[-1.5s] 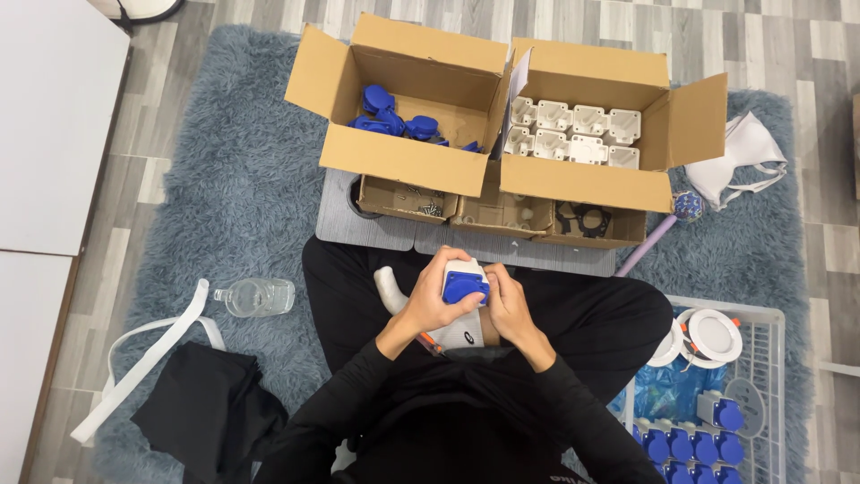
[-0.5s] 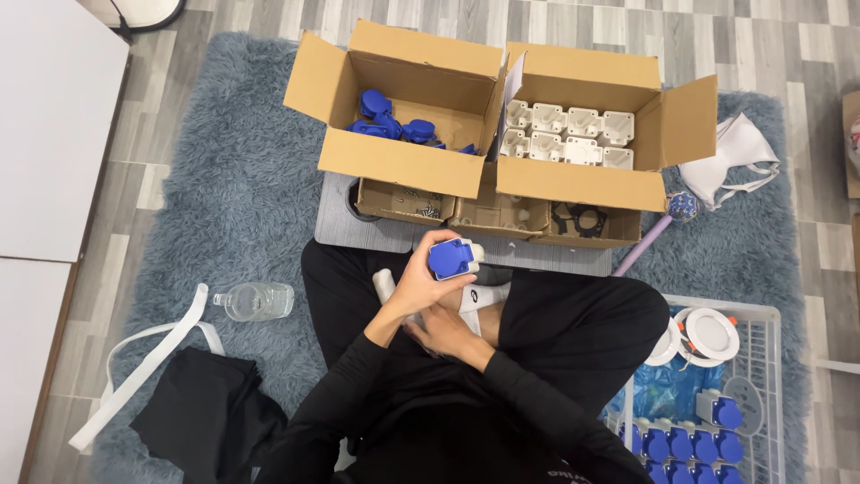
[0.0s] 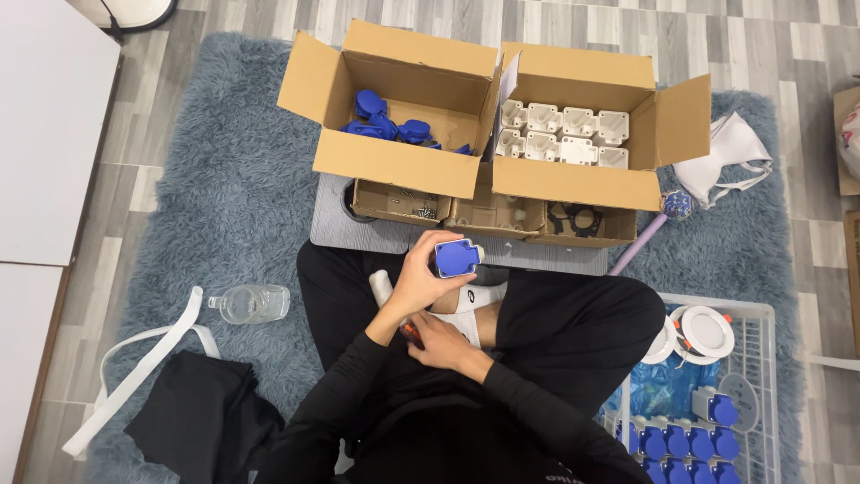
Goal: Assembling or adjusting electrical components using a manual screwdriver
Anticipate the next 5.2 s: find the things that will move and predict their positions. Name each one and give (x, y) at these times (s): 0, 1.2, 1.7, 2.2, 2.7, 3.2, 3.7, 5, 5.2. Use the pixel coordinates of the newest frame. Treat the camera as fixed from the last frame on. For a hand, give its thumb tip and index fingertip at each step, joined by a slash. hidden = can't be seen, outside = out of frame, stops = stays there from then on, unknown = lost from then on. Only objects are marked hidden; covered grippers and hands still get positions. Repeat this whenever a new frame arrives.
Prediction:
orange-handled screwdriver: (413, 332) (480, 317) (524, 236) (469, 209) (459, 210) (484, 202) (508, 201) (523, 200) (523, 202)
left hand: (474, 281)/(463, 238) (477, 270)/(460, 234) (478, 268)/(459, 236) (467, 270)/(457, 234) (484, 275)/(471, 242) (479, 268)/(463, 235) (435, 206)/(424, 187) (420, 205)/(418, 198) (419, 205)/(416, 199)
right hand: (410, 349)/(411, 324) (475, 321)/(473, 300) (550, 257)/(586, 231) (481, 216)/(493, 195) (467, 217)/(475, 195) (516, 206)/(529, 185) (547, 204)/(564, 182) (576, 200)/(596, 181) (578, 203)/(597, 183)

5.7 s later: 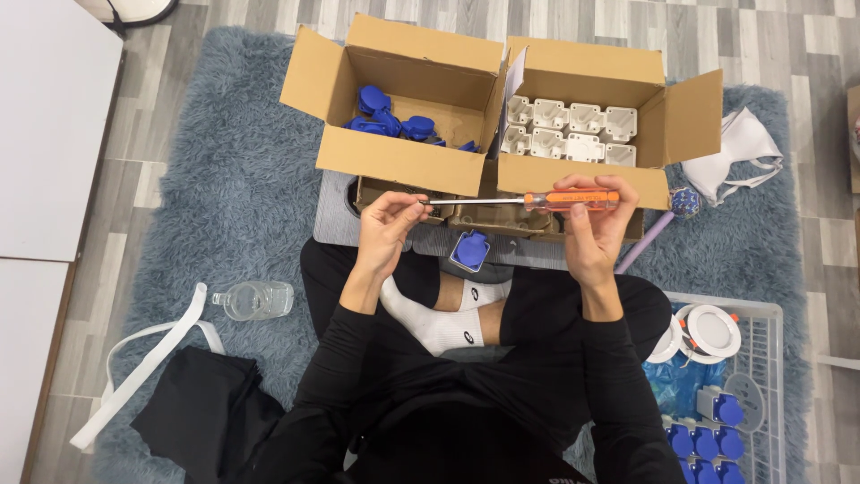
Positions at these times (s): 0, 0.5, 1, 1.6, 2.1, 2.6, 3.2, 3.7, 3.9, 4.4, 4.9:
orange-handled screwdriver: (527, 202) (559, 199) (558, 193) (541, 188) (529, 204) (522, 208) (515, 218) stops
small metal screw: (425, 203) (460, 233) (484, 228) (493, 219) (489, 236) (489, 240) hidden hidden hidden hidden hidden
left hand: (419, 206)/(417, 198) (472, 248)/(467, 219) (485, 257)/(479, 235) (490, 264)/(482, 234) stops
right hand: (581, 201)/(603, 178) (595, 185)/(651, 143) (581, 183)/(629, 134) (552, 185)/(579, 140) (538, 202)/(558, 156) (515, 207)/(533, 159) (528, 214)/(520, 165) (500, 213)/(516, 168) (527, 222)/(518, 167) (497, 213)/(509, 167) (506, 221)/(505, 174)

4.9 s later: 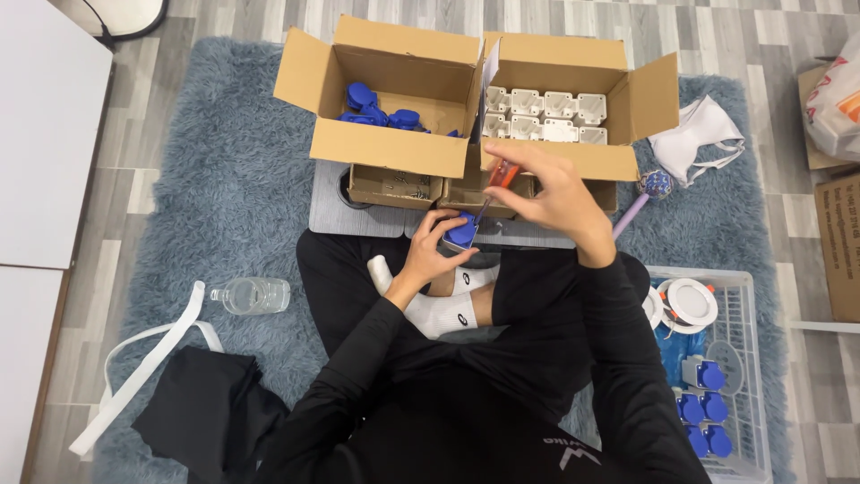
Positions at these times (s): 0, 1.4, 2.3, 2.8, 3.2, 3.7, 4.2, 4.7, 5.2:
orange-handled screwdriver: (496, 186) (496, 189) (497, 194) (500, 192) (501, 191) (500, 191) (486, 175) (459, 187) (482, 183)
left hand: (477, 250)/(467, 220) (476, 250)/(466, 221) (478, 249)/(467, 220) (478, 250)/(468, 221) (477, 249)/(467, 220) (479, 249)/(468, 221) (469, 250)/(467, 219) (471, 245)/(459, 213) (457, 226)/(444, 199)
right hand: (490, 192)/(485, 145) (504, 197)/(483, 143) (509, 199)/(486, 151) (485, 188)/(493, 148) (506, 202)/(494, 156) (488, 184)/(498, 147) (501, 178)/(524, 160) (466, 191)/(481, 173) (507, 187)/(526, 169)

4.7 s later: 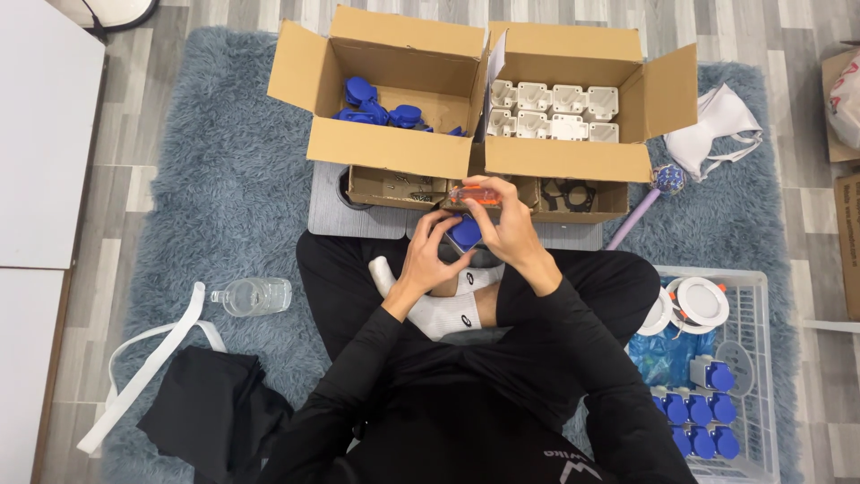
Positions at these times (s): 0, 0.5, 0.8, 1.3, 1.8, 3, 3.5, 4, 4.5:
orange-handled screwdriver: (460, 195) (484, 192) (503, 193) (509, 195) (514, 194) (521, 193) (554, 191) (555, 191) (525, 192)
small metal screw: hidden (409, 186) (415, 188) (416, 190) (421, 191) (422, 194) (459, 223) (488, 219) (478, 217)
left hand: (473, 251)/(460, 219) (458, 234)/(445, 207) (423, 191)/(411, 171) (416, 193)/(418, 184) (413, 188)/(416, 186) (418, 199)/(418, 189) (457, 233)/(459, 221) (471, 247)/(470, 224) (470, 254)/(468, 220)
right hand: (467, 199)/(483, 181) (510, 195)/(530, 177) (544, 194)/(565, 180) (553, 194)/(575, 182) (560, 193)/(582, 181) (568, 193)/(594, 176) (593, 175)/(650, 141) (570, 185)/(612, 151) (535, 191)/(562, 156)

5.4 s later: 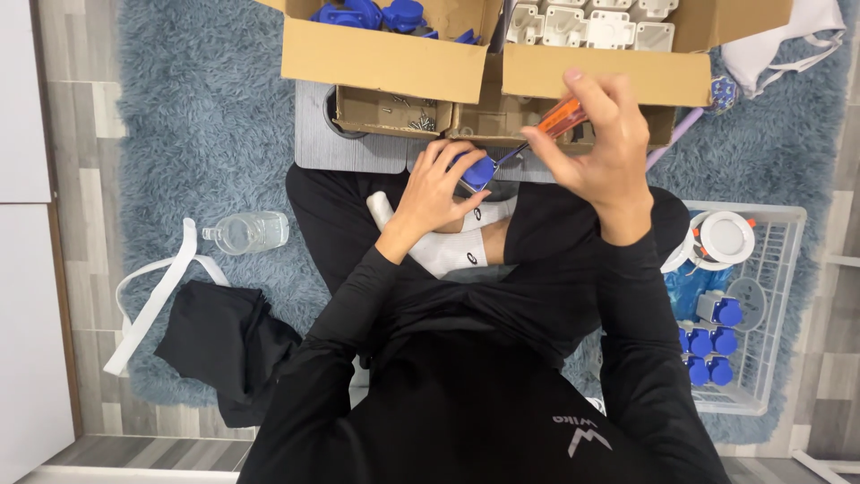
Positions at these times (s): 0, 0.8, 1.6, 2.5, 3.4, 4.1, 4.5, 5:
right hand: (528, 125)/(571, 74) (520, 113)/(556, 57) (522, 115)/(558, 58) (515, 125)/(551, 65) (532, 129)/(550, 65) (520, 127)/(553, 76) (530, 142)/(543, 80) (528, 140)/(548, 84)

